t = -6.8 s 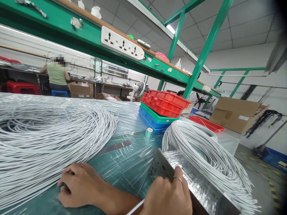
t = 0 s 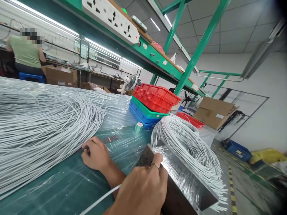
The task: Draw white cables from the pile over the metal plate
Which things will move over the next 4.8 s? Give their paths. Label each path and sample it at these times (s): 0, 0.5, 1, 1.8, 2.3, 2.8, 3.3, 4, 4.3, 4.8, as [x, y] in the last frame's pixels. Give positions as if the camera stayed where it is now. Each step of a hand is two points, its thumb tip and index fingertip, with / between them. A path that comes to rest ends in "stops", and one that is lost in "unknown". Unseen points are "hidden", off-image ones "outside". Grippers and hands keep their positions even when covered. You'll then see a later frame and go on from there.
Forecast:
single white cable: [101, 199] [105, 202] [107, 203] [118, 206] [120, 208] [119, 209] [119, 210] [117, 211] [119, 212] [119, 212]
left hand: [149, 181]/[159, 179] [156, 181]/[164, 178] [160, 182]/[168, 169] [171, 182]/[172, 169] [173, 181]/[171, 170] [170, 176]/[170, 168] [172, 176]/[171, 168] [172, 176]/[171, 169] [165, 178]/[171, 169] [166, 180]/[171, 168]

